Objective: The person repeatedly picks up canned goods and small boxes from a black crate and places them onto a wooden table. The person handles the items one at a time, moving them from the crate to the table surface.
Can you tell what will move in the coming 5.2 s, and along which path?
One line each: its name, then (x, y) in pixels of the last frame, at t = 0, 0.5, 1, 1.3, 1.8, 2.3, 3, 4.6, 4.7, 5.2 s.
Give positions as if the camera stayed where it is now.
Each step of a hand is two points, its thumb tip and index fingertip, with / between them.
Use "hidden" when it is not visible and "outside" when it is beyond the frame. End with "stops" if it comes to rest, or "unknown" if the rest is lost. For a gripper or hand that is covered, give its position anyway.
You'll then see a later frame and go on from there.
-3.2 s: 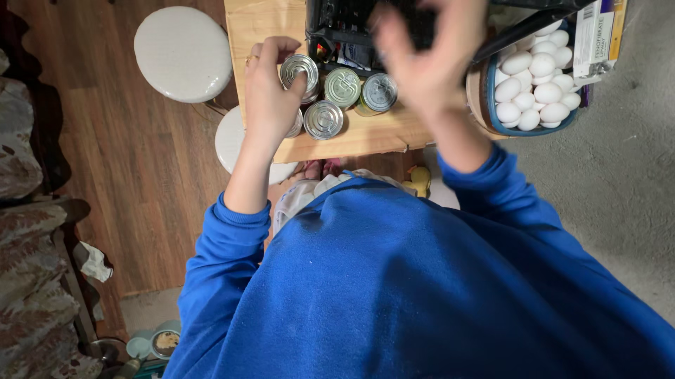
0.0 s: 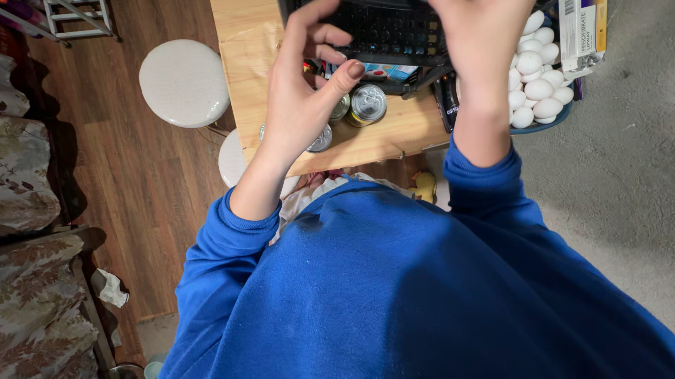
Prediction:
green kernel corn can: (366, 105) (366, 105) (366, 105) (363, 103) (368, 110) (384, 107) (412, 74) hidden hidden hidden
cream and blue mushroom can: (337, 106) (337, 106) (337, 106) (337, 106) (337, 106) (337, 106) (337, 106) (337, 106) (337, 106) (333, 91)
left hand: (366, 68)/(330, 10) (329, 66)/(315, 47) (332, 99)/(329, 85) (342, 111)/(342, 88) (343, 112)/(345, 86) (379, 143)/(386, 92) (400, 117)/(395, 40) (327, 94)/(313, 43) (325, 92)/(314, 49) (328, 96)/(320, 54)

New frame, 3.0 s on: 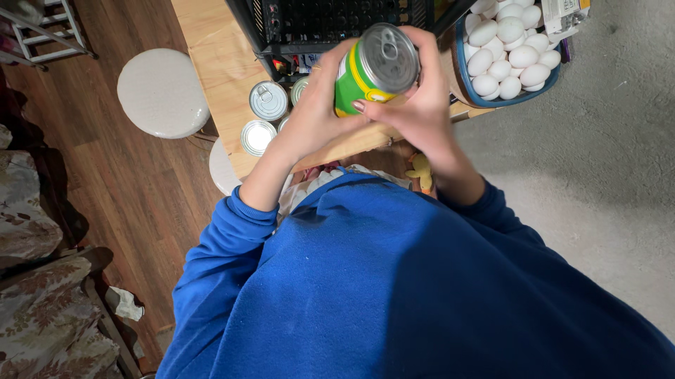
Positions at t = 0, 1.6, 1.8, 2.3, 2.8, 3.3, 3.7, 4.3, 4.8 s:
cream and blue mushroom can: (302, 92) (302, 92) (302, 92) (303, 94) (332, 104) (348, 38) (362, 6) hidden hidden
left hand: (371, 115)/(353, 38) (297, 99)/(274, 50) (295, 97)/(277, 55) (300, 100)/(285, 60) (299, 95)/(284, 55) (314, 82)/(307, 41) (312, 86)/(306, 45) (294, 80)/(298, 55) (272, 94)/(277, 77)
right hand: (362, 106)/(393, 38) (319, 18)/(331, 2) (325, 82)/(317, 69) (315, 117)/(302, 71) (336, 122)/(340, 76) (349, 75)/(381, 32) (349, 18)/outside (335, 52)/(349, 31) (293, 152)/(289, 112)

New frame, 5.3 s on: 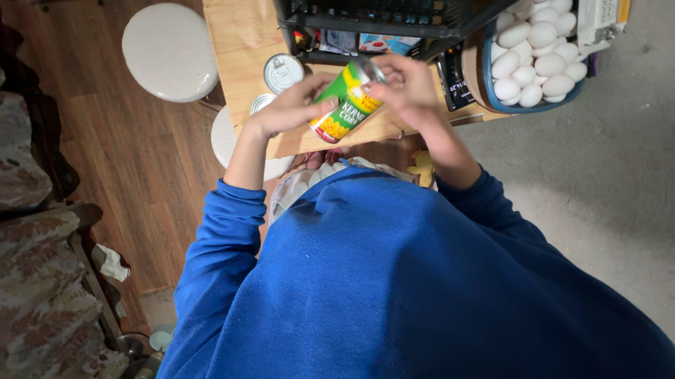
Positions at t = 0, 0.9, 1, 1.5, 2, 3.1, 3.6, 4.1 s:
green kernel corn can: (347, 101) (440, 13) (439, 7) outside hidden outside outside hidden
red-labelled pull-tab can: (284, 75) (284, 75) (284, 75) (284, 75) (284, 75) (300, 84) (359, 71) (359, 24)
left hand: (337, 103)/(341, 75) (367, 91)/(367, 23) (366, 90)/(367, 22) (363, 88)/(368, 23) (363, 89)/(368, 27) (312, 102)/(285, 59) (361, 93)/(352, 27) (348, 83)/(323, 20)
right hand: (365, 91)/(367, 67) (406, 27)/outside (406, 21)/outside outside unknown

